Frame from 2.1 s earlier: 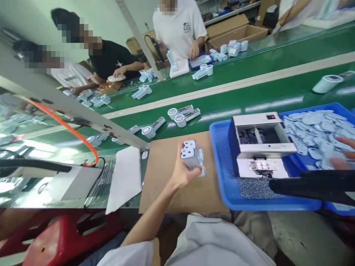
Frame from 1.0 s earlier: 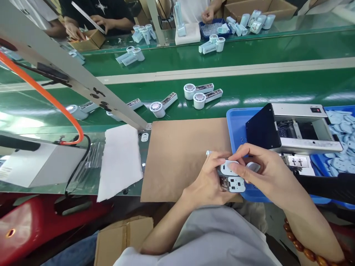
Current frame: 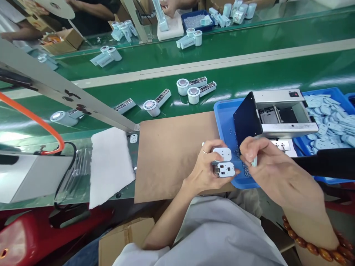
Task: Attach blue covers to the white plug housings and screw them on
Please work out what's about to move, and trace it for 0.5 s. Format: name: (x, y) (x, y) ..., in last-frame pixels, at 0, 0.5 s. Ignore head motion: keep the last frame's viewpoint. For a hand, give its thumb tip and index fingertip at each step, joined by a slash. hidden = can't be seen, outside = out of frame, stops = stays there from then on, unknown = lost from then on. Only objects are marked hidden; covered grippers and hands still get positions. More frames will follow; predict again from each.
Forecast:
light blue cover: (254, 160) (243, 172)
left hand: (242, 176)/(222, 160) (253, 199)/(224, 161)
right hand: (253, 157)/(252, 160) (231, 159)/(244, 166)

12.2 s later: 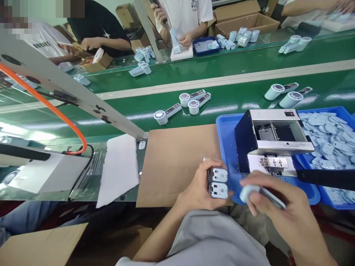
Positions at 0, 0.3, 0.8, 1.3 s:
pair of white plug housings: (218, 183) (227, 191) (223, 182) (227, 182)
light blue cover: (249, 193) (224, 178) (222, 171) (226, 171)
light blue cover: (273, 198) (242, 177) (244, 171) (243, 185)
left hand: (232, 197)/(221, 166) (236, 199)/(222, 175) (234, 194)/(220, 177) (249, 220)/(224, 175)
right hand: (243, 183)/(239, 184) (211, 178)/(228, 177) (238, 160)/(232, 166) (234, 178)/(238, 183)

